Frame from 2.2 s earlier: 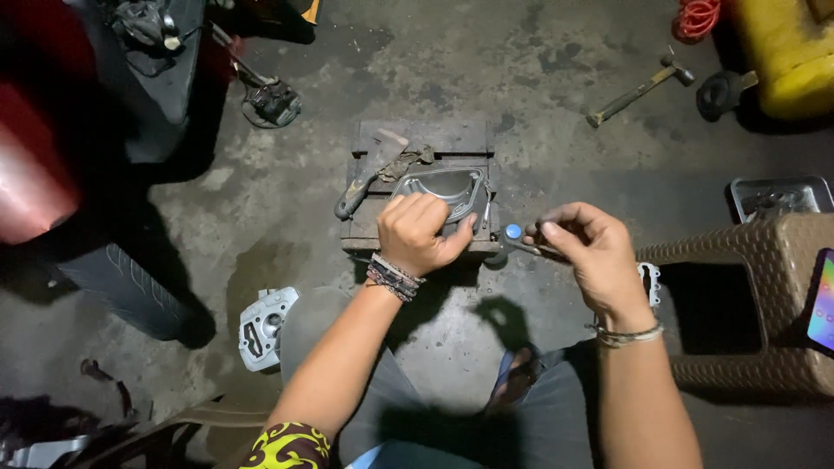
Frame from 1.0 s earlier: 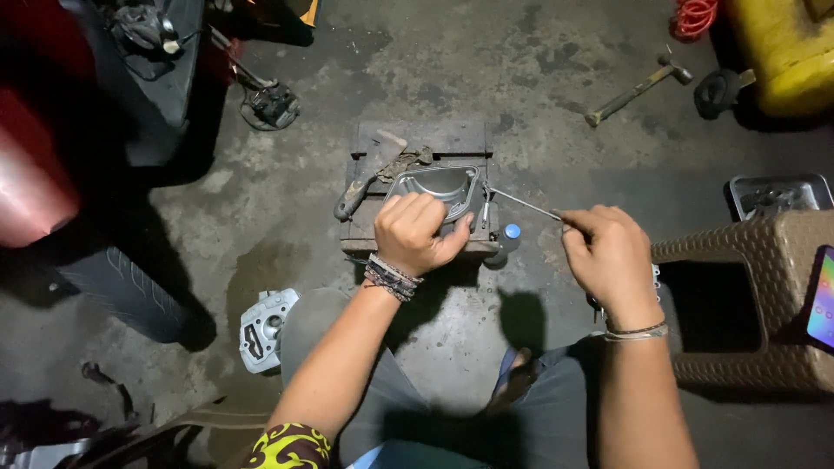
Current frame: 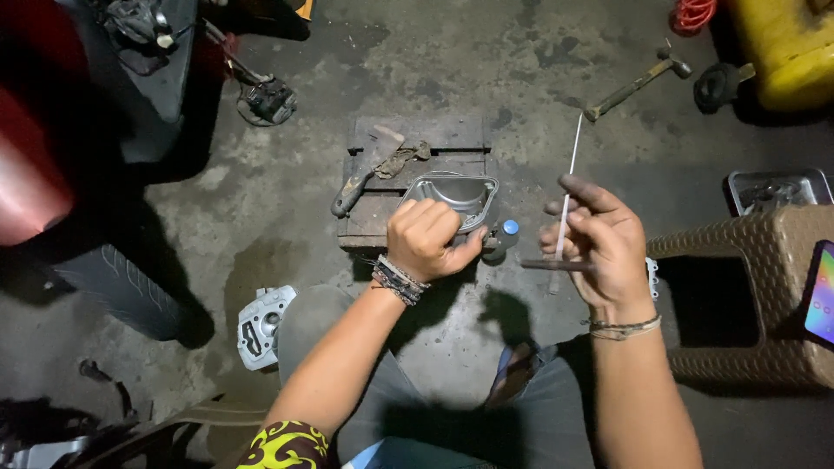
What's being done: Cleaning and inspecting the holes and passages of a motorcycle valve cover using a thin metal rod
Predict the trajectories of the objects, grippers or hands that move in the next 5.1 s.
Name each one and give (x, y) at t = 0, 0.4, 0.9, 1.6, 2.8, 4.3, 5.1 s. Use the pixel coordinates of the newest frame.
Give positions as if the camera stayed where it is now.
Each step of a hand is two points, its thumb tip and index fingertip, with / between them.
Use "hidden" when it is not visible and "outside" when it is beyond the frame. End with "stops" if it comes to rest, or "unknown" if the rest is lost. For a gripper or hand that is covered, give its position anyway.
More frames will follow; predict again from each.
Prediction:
grey metal valve cover: (452, 202) (454, 202) (454, 203) (460, 209) (463, 215) (459, 223) (463, 209)
thin metal rod with T-handle: (567, 203) (606, 214) (559, 247) (554, 245) (549, 246) (536, 246) (537, 250)
left hand: (488, 227)/(448, 236) (490, 224)/(450, 234) (435, 180)/(429, 210) (427, 183)/(443, 207) (431, 184)/(448, 197) (448, 192)/(453, 194) (466, 221)/(457, 212)
right hand: (577, 214)/(571, 185) (596, 211)/(584, 193) (536, 222)/(509, 211) (527, 214)/(508, 203) (526, 215)/(496, 218) (521, 230)/(502, 227) (518, 229)/(505, 228)

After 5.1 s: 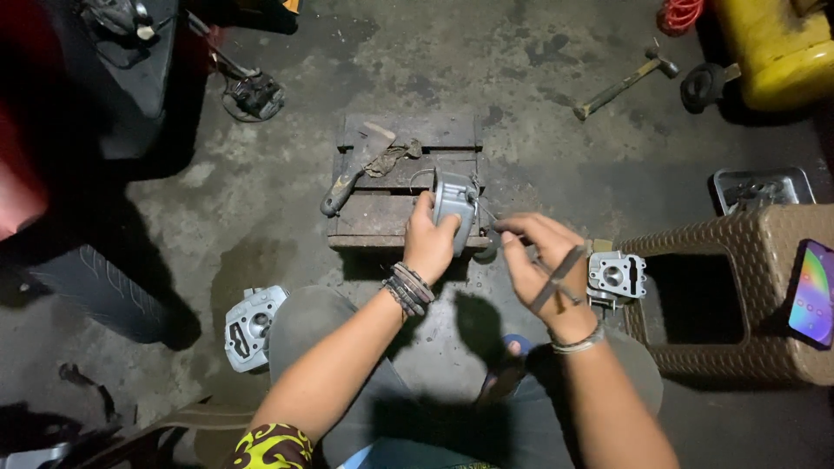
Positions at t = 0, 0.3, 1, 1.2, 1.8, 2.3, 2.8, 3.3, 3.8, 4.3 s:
thin metal rod with T-handle: (528, 250) (508, 256) (523, 253) (519, 245) (519, 247) (523, 244) (532, 249) (531, 238) (531, 245) (533, 251)
right hand: (509, 228)/(496, 227) (491, 235)/(480, 233) (509, 233)/(491, 233) (511, 230)/(502, 233) (511, 230)/(496, 232) (517, 233)/(504, 236) (512, 224)/(498, 223) (519, 218)/(500, 215) (518, 222)/(501, 221) (514, 229)/(499, 229)

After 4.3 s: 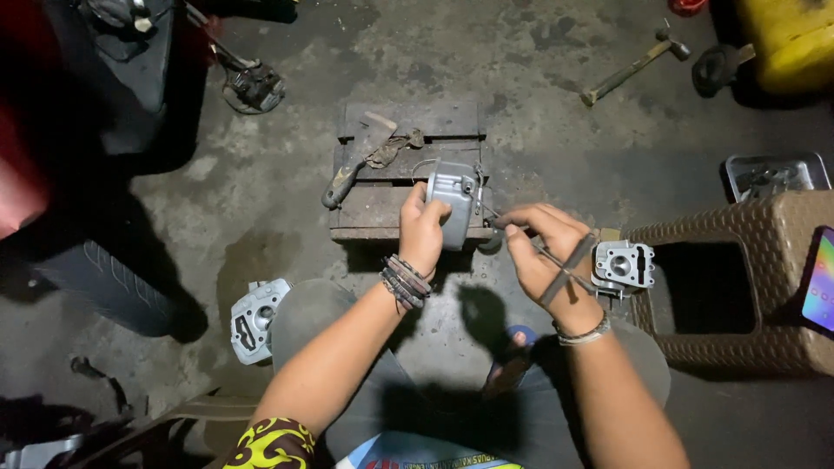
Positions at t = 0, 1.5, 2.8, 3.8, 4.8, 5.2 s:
grey metal valve cover: (452, 203) (434, 190) (449, 206) (442, 203) (449, 206) (450, 209)
thin metal rod with T-handle: (533, 244) (533, 243) (510, 238) (506, 247) (513, 246) (516, 247)
left hand: (450, 209)/(443, 202) (382, 170)/(400, 170) (405, 173)/(428, 177) (401, 172)/(420, 177) (406, 170)/(432, 177) (407, 170)/(437, 179)
right hand: (514, 221)/(499, 221) (516, 221)/(500, 221) (495, 229)/(483, 220) (490, 231)/(476, 227) (497, 227)/(484, 225) (502, 227)/(487, 227)

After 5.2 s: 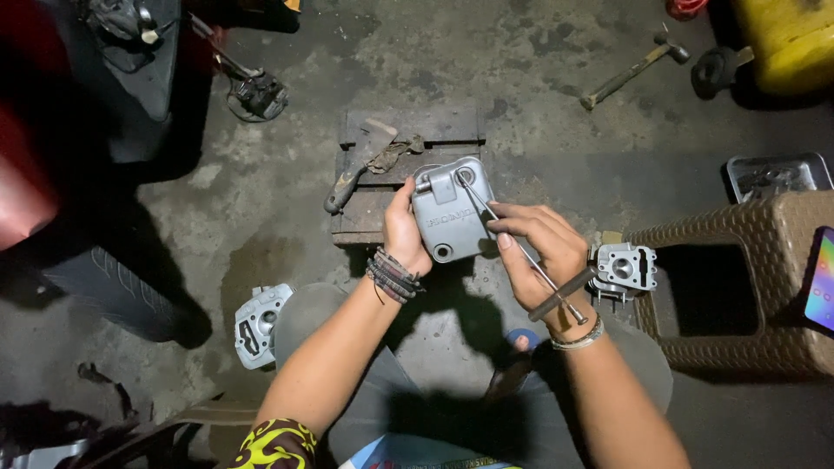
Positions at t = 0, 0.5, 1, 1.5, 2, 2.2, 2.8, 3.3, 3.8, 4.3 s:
grey metal valve cover: (452, 210) (455, 212) (445, 207) (446, 207) (444, 210) (443, 209) (437, 204) (436, 200) (439, 206) (442, 212)
thin metal rod with T-handle: (517, 246) (531, 252) (541, 254) (545, 246) (541, 240) (537, 242) (524, 251) (533, 253) stops
left hand: (409, 171)/(439, 180) (413, 169)/(444, 178) (402, 168)/(417, 178) (411, 177)/(420, 183) (400, 174)/(413, 181) (400, 175)/(413, 183) (398, 177)/(409, 190) (394, 177)/(400, 204) (393, 179)/(400, 197) (398, 184)/(408, 184)
right hand: (503, 227)/(488, 227) (509, 229)/(498, 231) (519, 237)/(507, 245) (528, 224)/(514, 228) (524, 217)/(511, 223) (519, 218)/(508, 224) (506, 231)/(496, 237) (514, 230)/(501, 236) (513, 235)/(498, 242) (514, 238)/(501, 244)

